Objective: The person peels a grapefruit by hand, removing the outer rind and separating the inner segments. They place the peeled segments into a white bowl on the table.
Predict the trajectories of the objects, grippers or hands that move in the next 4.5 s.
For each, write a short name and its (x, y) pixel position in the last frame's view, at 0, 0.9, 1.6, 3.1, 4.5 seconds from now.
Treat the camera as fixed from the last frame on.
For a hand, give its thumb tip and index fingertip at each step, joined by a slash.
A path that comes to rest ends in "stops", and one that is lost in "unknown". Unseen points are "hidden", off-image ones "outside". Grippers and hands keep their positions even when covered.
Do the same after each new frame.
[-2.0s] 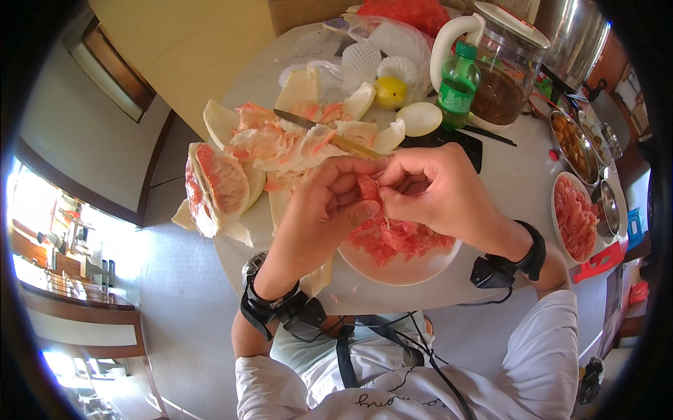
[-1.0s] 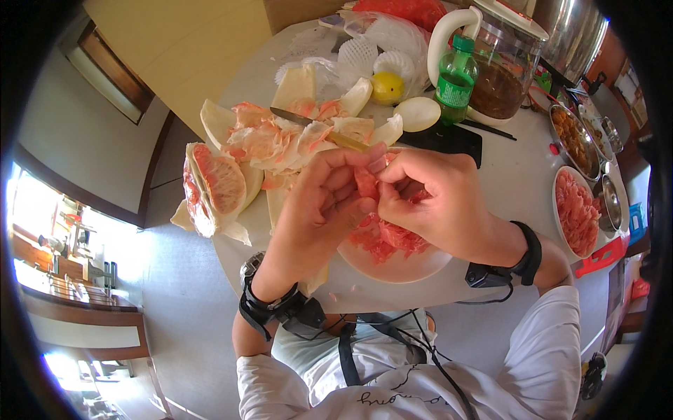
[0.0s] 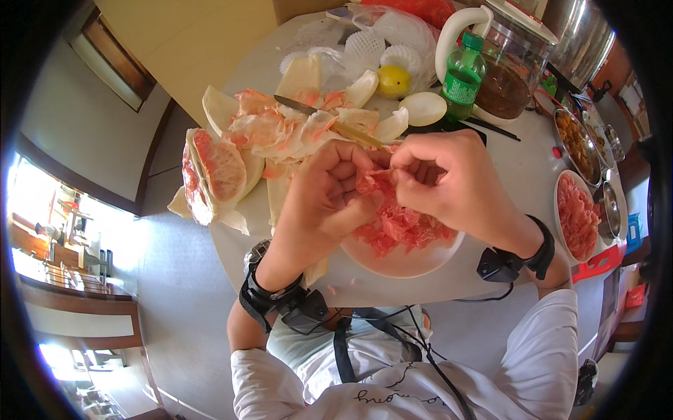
small pink grapefruit segment: (374, 183) (363, 178) (407, 117) (375, 163) (370, 169)
left hand: (372, 199)/(368, 167) (380, 190)/(383, 163) (376, 195)/(385, 176) (380, 192)/(372, 181) (355, 181)/(352, 162)
right hand: (403, 182)/(402, 175) (390, 181)/(391, 176) (423, 122)/(421, 128) (395, 192)/(399, 180) (402, 164)/(404, 171)

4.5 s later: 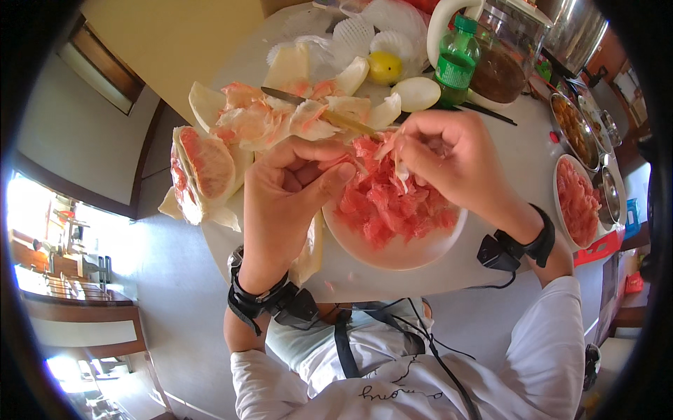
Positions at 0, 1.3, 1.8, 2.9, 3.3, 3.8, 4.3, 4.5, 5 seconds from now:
small pink grapefruit segment: (363, 157) (368, 196) (353, 181) (361, 161) (354, 163) (354, 158) (364, 162) (366, 166) (356, 164)
left hand: (347, 171)/(343, 151) (377, 204)/(372, 200) (368, 195)/(375, 161) (339, 152)/(357, 140) (340, 158)/(350, 149) (352, 173)/(347, 146) (363, 182)/(358, 154) (357, 167)/(363, 145) (352, 168)/(360, 146)
right hand: (397, 150)/(399, 159) (416, 185)/(428, 174) (303, 99)/(313, 95) (385, 147)/(377, 158) (407, 134)/(409, 136) (404, 173)/(395, 163) (388, 179)/(385, 174) (396, 156)/(394, 154) (391, 115)/(389, 110)

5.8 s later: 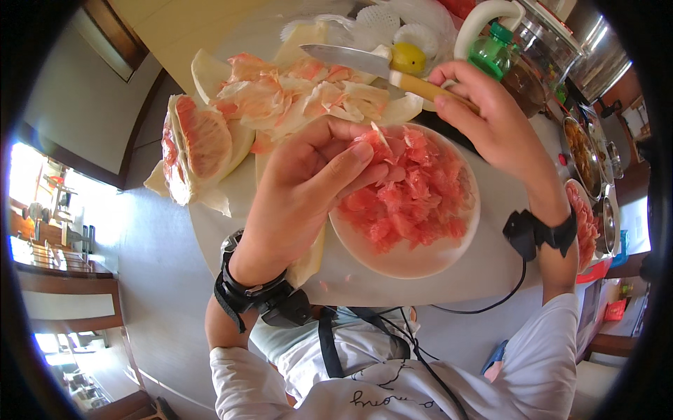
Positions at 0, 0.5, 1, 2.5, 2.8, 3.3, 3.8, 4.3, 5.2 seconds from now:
knife with yellow wooden handle: (384, 71) (384, 84) (363, 116) (361, 134) (362, 144) (442, 75) (384, 117) (426, 78) (348, 25)
small pink grapefruit segment: (375, 145) (359, 125) (359, 126) (367, 146) (366, 152) (372, 160) (407, 170) (383, 187) (372, 166)
left hand: (356, 141)/(375, 139) (343, 129)/(362, 113) (347, 129)/(365, 113) (355, 148)/(372, 126) (358, 164)/(373, 123) (373, 173)/(373, 143) (392, 193)/(391, 164) (388, 200)/(386, 164) (373, 173)/(380, 151)
right hand: (435, 101)/(432, 96) (452, 154)/(445, 113) (430, 180)/(417, 139) (439, 188)/(426, 151) (442, 190)/(434, 153) (422, 170)/(427, 143) (412, 178)/(411, 164) (430, 150)/(421, 152) (357, 72)/(365, 73)

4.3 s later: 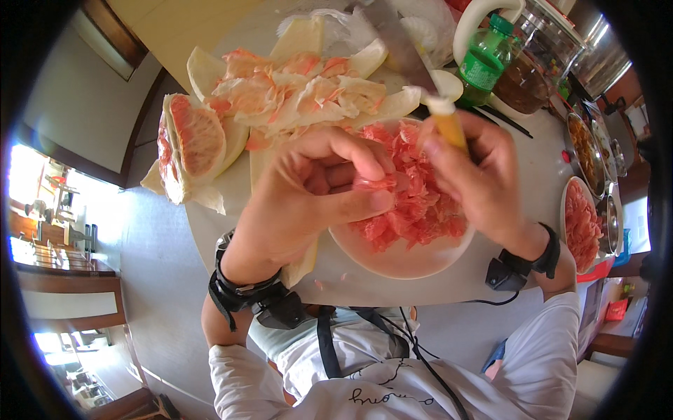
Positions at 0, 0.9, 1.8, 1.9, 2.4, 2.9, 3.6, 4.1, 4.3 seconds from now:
knife with yellow wooden handle: (415, 68) (340, 19) (399, 43) (405, 44) (354, 96) (344, 120) (352, 99) (384, 67) (374, 84)
small pink grapefruit segment: (375, 185) (366, 163) (393, 124) (391, 127) (384, 143) (394, 130) (384, 147) (362, 116) (368, 115)
left hand: (381, 199)/(378, 161) (366, 171)/(374, 147) (388, 140)/(392, 103) (388, 142)/(390, 106) (391, 154)/(390, 118) (391, 153)/(397, 118) (393, 150)/(405, 130) (369, 126)/(362, 107) (378, 132)/(358, 108)
right hand: (425, 146)/(417, 148) (350, 67)/(360, 67) (425, 133)/(408, 110) (419, 134)/(409, 111) (414, 152)/(420, 131) (418, 154)/(427, 132) (409, 152)/(414, 129) (440, 140)/(428, 72) (430, 148)/(404, 96)

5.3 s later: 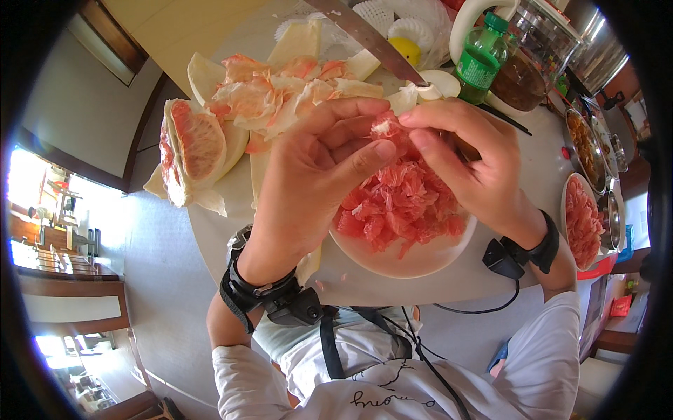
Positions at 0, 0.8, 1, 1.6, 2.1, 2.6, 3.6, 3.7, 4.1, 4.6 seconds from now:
knife with yellow wooden handle: (400, 66) (349, 170) (348, 167) (346, 156) (352, 145) (352, 136) (351, 114) (427, 97) (345, 119) (428, 48)
small pink grapefruit segment: (387, 129) (381, 127) (377, 126) (369, 125) (367, 120) (361, 115) (375, 139) (378, 135) (389, 150) (384, 154)
left hand: (391, 149)/(384, 110) (387, 163)/(372, 108) (386, 161)/(369, 114) (374, 156)/(356, 128) (372, 151)/(358, 129) (367, 143)/(349, 119) (383, 152)/(366, 118) (387, 155)/(370, 122) (400, 169)/(388, 128) (399, 177)/(394, 136)
right hand: (422, 132)/(408, 117) (420, 185)/(425, 141) (424, 179)/(423, 142) (416, 168)/(415, 142) (417, 163)/(416, 137) (412, 154)/(413, 134) (421, 144)/(423, 117) (421, 140)/(425, 107) (410, 156)/(414, 128) (428, 119)/(422, 118)

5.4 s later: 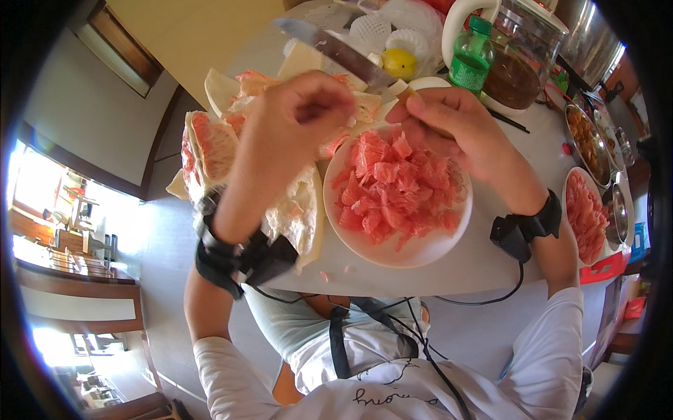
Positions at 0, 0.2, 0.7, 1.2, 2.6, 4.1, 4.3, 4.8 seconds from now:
knife with yellow wooden handle: (366, 71) (385, 70) (383, 100) (390, 109) stops
large peeled grapefruit half: (208, 152) (208, 152) (208, 152) (207, 153) (347, 199) (325, 204) stops
left hand: (344, 113)/(345, 104) (287, 91)/(292, 87) (205, 104)/(205, 88) (211, 145)/(201, 143) (360, 183)/(362, 126) (337, 194)/(338, 141) stops
right hand: (411, 100)/(394, 124) (417, 87)/(402, 109) (415, 110)/(405, 102) (416, 94)/(409, 96) (393, 128)/(364, 103) (392, 188)/(380, 176) (386, 177)/(389, 170) (390, 185)/(382, 173)

